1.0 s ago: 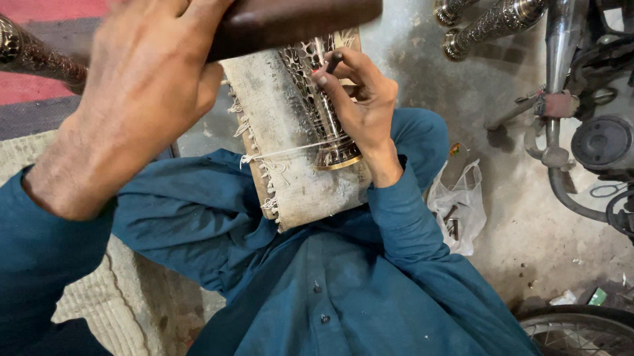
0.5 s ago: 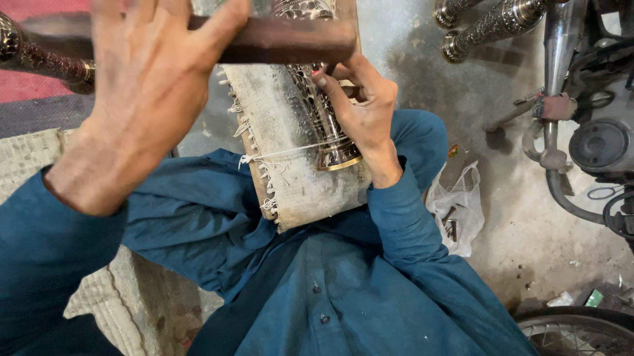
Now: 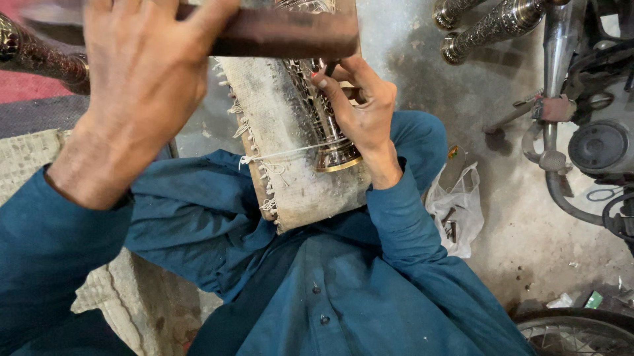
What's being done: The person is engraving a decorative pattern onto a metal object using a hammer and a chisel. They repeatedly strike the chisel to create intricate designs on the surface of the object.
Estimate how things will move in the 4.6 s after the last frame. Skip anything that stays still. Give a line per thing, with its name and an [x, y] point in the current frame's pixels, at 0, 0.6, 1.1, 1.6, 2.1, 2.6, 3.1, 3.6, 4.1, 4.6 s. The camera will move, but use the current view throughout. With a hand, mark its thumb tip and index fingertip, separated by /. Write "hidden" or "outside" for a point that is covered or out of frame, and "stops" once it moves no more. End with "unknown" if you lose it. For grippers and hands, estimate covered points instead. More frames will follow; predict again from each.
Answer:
dark wooden mallet stick: [193, 30] [195, 30] [196, 21] [201, 9] [199, 7] [214, 66] [224, 169] [227, 174] [231, 171] [233, 139]
small metal chisel with red band: [325, 72] [328, 71] [334, 63] [334, 68] [334, 64] [381, 55] outside [378, 51] [318, 50] [315, 48]
left hand: [185, 42]/[217, 17] [199, 43]/[223, 2] [189, 33]/outside [209, 31]/[228, 2] [203, 27]/[215, 1] [202, 103]/[201, 43] [242, 177]/[223, 134] [319, 165]/[347, 137] [252, 176]/[226, 134] [255, 167]/[227, 142]
right hand: [321, 76]/[328, 53] [322, 75]/[328, 55] [329, 68]/[333, 45] [330, 71]/[336, 45] [327, 71]/[332, 49] [377, 54]/[375, 50] [371, 5]/[385, 4] [374, 34]/[369, 22] [321, 60]/[311, 44] [314, 59]/[305, 40]

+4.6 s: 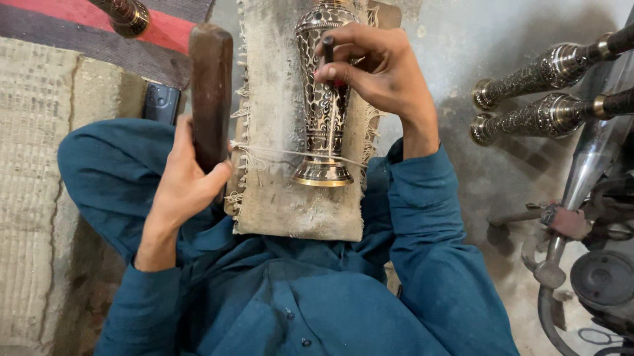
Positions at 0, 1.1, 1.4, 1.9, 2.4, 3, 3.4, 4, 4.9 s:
dark wooden mallet stick: [211, 117] [234, 47] [218, 50] [229, 29] [228, 21] [219, 10] [230, 19] [214, 29] [212, 85]
left hand: [228, 157]/[208, 120] [220, 82]/[240, 4] [218, 74]/[234, 4] [221, 66]/outside [217, 69]/[232, 0] [216, 55]/outside [231, 63]/outside [214, 77]/[231, 8] [227, 121]/[205, 76]
right hand: [325, 71]/[321, 48] [323, 72]/[322, 54] [323, 72]/[320, 47] [326, 71]/[322, 48] [327, 70]/[320, 45] [330, 65]/[321, 40] [331, 58]/[328, 30] [321, 69]/[315, 47] [320, 65]/[312, 37]

